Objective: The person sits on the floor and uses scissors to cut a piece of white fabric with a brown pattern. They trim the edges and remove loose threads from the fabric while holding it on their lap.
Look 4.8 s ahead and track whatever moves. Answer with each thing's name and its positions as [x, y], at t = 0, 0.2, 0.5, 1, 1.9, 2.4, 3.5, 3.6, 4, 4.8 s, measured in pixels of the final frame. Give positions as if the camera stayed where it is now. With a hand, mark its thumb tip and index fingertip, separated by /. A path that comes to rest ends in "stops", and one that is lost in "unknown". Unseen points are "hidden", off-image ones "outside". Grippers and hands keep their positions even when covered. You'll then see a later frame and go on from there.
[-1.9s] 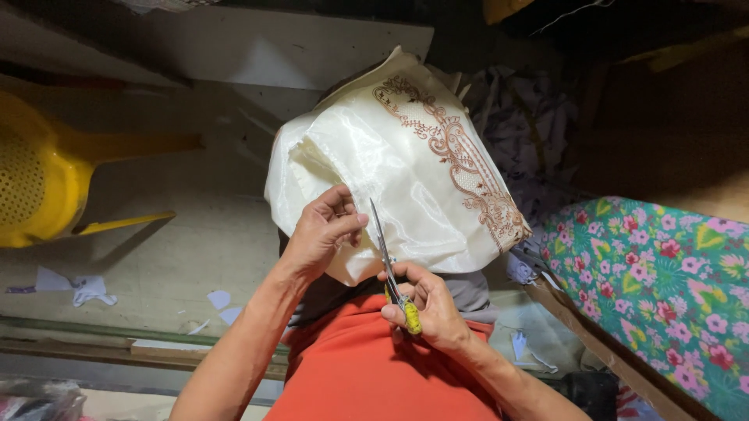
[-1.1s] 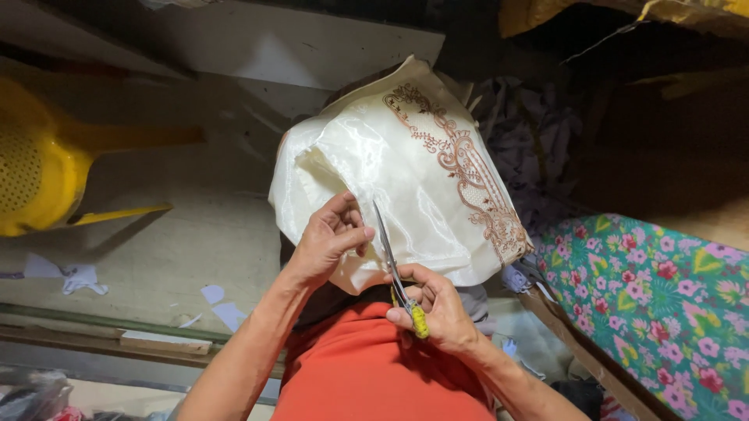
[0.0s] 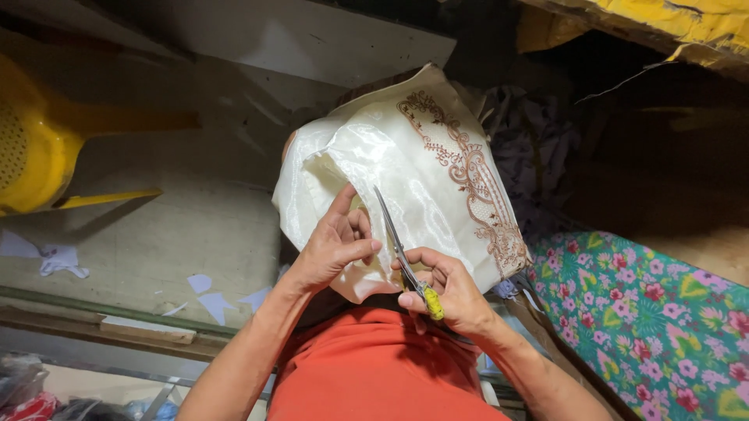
scissors with yellow-wrapped handle: [401, 257] [402, 256] [401, 254] [400, 247] [394, 234] [390, 220] [388, 218] [388, 218] [390, 217] [384, 210]
left hand: [377, 248]/[363, 180] [377, 246]/[362, 179] [358, 193]/[365, 181] [370, 196]/[358, 192] [367, 201]/[352, 178] [369, 207]/[336, 162] [345, 159]/[340, 159] [346, 157]/[339, 160] [348, 166]/[341, 158] [347, 168]/[339, 158]
right hand: [398, 304]/[393, 268] [397, 303]/[392, 268] [396, 301]/[393, 265] [398, 291]/[395, 260] [393, 275]/[391, 249] [390, 264]/[382, 235] [388, 261]/[385, 232] [388, 258]/[387, 230] [386, 258]/[382, 229] [383, 255]/[377, 225]

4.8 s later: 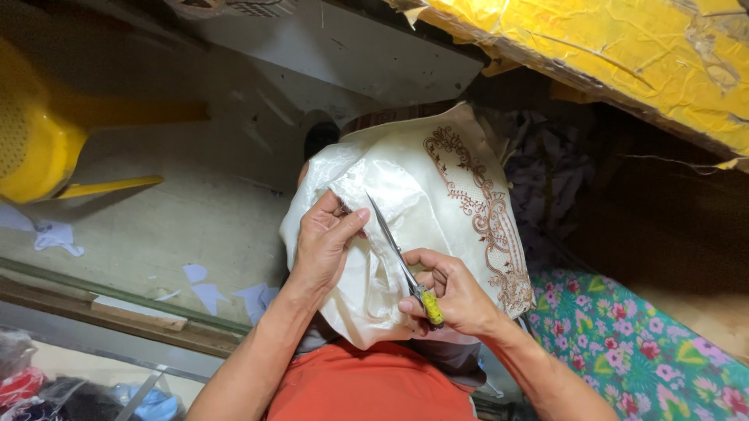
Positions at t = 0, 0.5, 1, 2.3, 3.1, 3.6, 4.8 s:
scissors with yellow-wrapped handle: [401, 261] [495, 169] [673, 289] [506, 364] [423, 409] [417, 385] [405, 362]
white fabric with brown pattern: [407, 222] [406, 229] [441, 286] [438, 271] [467, 322] [471, 297] [483, 292]
left hand: [367, 210]/[360, 198] [365, 222]/[359, 200] [310, 237]/[307, 205] [381, 331]/[384, 323] [399, 331]/[395, 344] [407, 303]/[400, 315] [410, 309]/[406, 315]
right hand: [396, 310]/[392, 272] [484, 194]/[512, 161] [549, 287]/[651, 282] [494, 354]/[517, 363] outside/[418, 408] outside/[402, 377] [383, 405]/[391, 363]

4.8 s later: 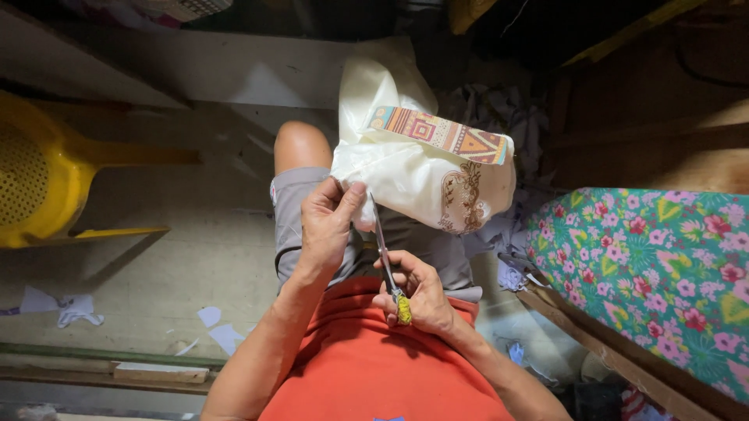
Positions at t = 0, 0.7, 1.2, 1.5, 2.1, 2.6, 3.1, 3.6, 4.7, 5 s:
scissors with yellow-wrapped handle: [386, 260] [384, 252] [381, 240] [382, 235] [384, 228] [384, 229] [394, 82] [358, 41] [522, 255] [618, 161]
white fabric with brown pattern: [419, 150] [412, 143] [409, 142] [407, 140] [405, 140] [410, 142] [395, 152] [384, 141] [354, 204] [349, 200]
left hand: [364, 184]/[363, 194] [362, 188]/[361, 191] [360, 191]/[356, 185] [358, 190]/[354, 182] [360, 194]/[354, 187] [345, 175]/[352, 173] [351, 186]/[353, 182] [308, 138]/[307, 131] [350, 272]/[353, 268] [366, 282]/[357, 290]
right hand: [375, 304]/[375, 266] [376, 294]/[375, 258] [375, 284]/[371, 249] [379, 279]/[374, 245] [383, 275]/[378, 242] [380, 276]/[376, 242] [424, 131]/[407, 80] [362, 103]/[361, 47] [456, 267]/[494, 250] [522, 175]/[550, 145]

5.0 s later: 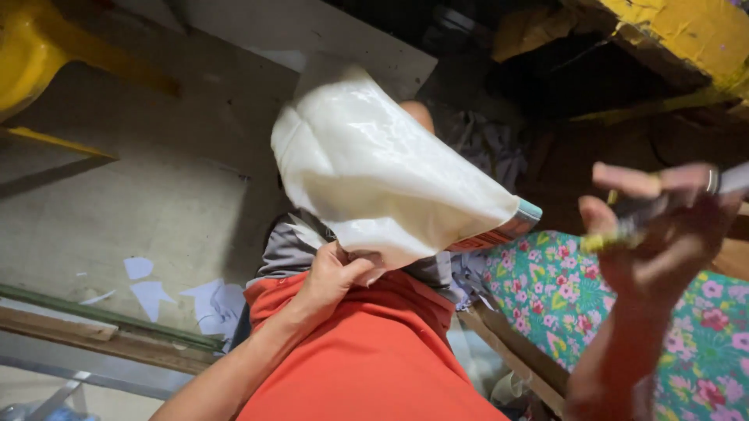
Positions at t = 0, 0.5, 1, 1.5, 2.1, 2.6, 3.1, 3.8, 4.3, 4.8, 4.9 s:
scissors with yellow-wrapped handle: [685, 199] [436, 42] [554, 141] [532, 194] [521, 194] [521, 199] [516, 200] outside [626, 177] [595, 211] [591, 209]
white fabric with brown pattern: [384, 175] [370, 153] [404, 152] [402, 172] [398, 166] [399, 168] [398, 167] [494, 74] [438, 157] [434, 179] [435, 179]
left hand: [377, 260]/[369, 265] [336, 191]/[333, 199] [357, 197]/[349, 186] [372, 219]/[381, 217] [388, 216]/[376, 218] [378, 203]/[372, 218] [381, 205]/[376, 203] outside/[404, 10] [392, 204]/[392, 211] [403, 204]/[405, 214] [407, 205]/[403, 216]
right hand: [587, 191]/[626, 171] [410, 93]/[427, 66] [495, 160]/[532, 146] [486, 208]/[512, 200] [478, 210]/[502, 200] [477, 216]/[502, 205] [474, 218]/[498, 206] [643, 50]/[718, 40] [555, 193]/[599, 181] [538, 227]/[572, 217] [537, 226]/[570, 215]

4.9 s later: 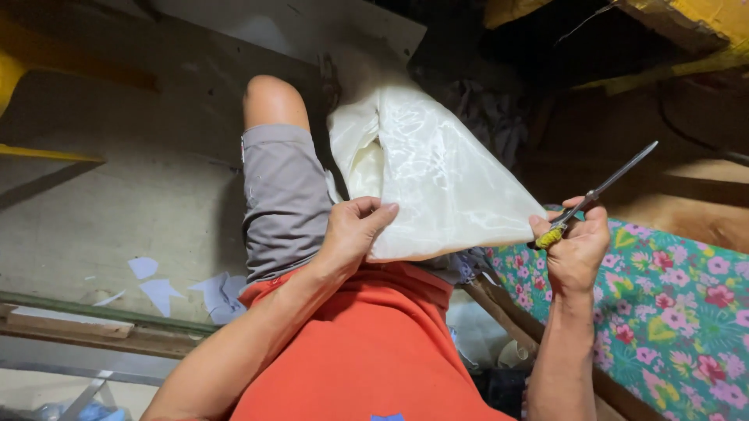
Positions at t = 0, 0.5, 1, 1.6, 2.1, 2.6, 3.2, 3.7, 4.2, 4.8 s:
scissors with yellow-wrapped handle: [590, 198] [586, 201] [582, 200] [617, 133] [554, 90] [738, 7] [629, 49] [678, 42] [521, 61] [635, 98]
white fabric with brown pattern: [424, 175] [426, 173] [425, 169] [437, 161] [423, 152] [481, 96] [457, 87] [456, 108] [418, 79] [444, 125]
left hand: [395, 206]/[392, 218] [397, 207]/[388, 179] [393, 191]/[394, 190] [389, 191]/[390, 190] [375, 162]/[371, 158] [433, 21]/[437, 11] outside [395, 16]/outside [369, 18]/outside [360, 54]/[337, 16]
right hand: [532, 217]/[567, 204] [530, 219]/[564, 205] [526, 217]/[559, 203] [544, 157]/[595, 144] [511, 130]/[539, 107] [609, 46]/[677, 24] [539, 81]/[598, 55] [566, 76]/[624, 50] [469, 83]/[520, 55] [554, 137]/[595, 106]

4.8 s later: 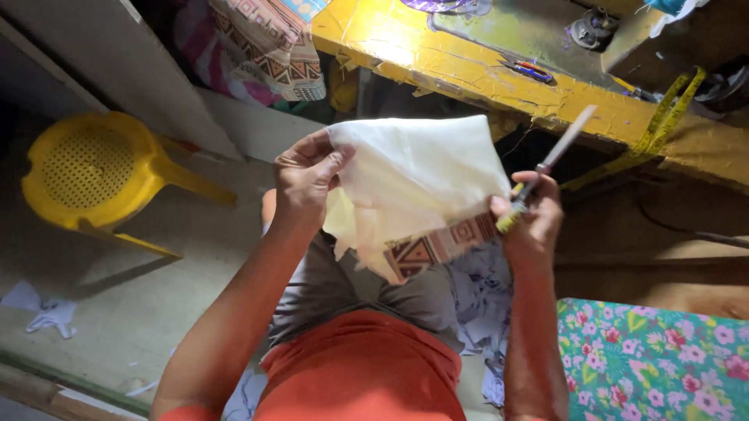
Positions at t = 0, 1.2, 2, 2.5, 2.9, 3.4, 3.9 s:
scissors with yellow-wrapped handle: [541, 172] [423, 227] [424, 243] [418, 241] [474, 190] [524, 166] [507, 173]
white fabric with brown pattern: [412, 189] [401, 228] [403, 225] [404, 228] [405, 234] [412, 208] [421, 200]
left hand: [355, 147]/[344, 130] [393, 216]/[392, 212] [391, 215]/[388, 208] [392, 211]/[383, 203] [385, 209]/[372, 199] [372, 172]/[359, 158] [376, 182]/[359, 166]
right hand: [495, 201]/[520, 180] [403, 242]/[421, 225] [403, 243]/[418, 237] [395, 240]/[413, 230] [446, 212]/[472, 193] [479, 203]/[502, 176] [477, 204]/[497, 180]

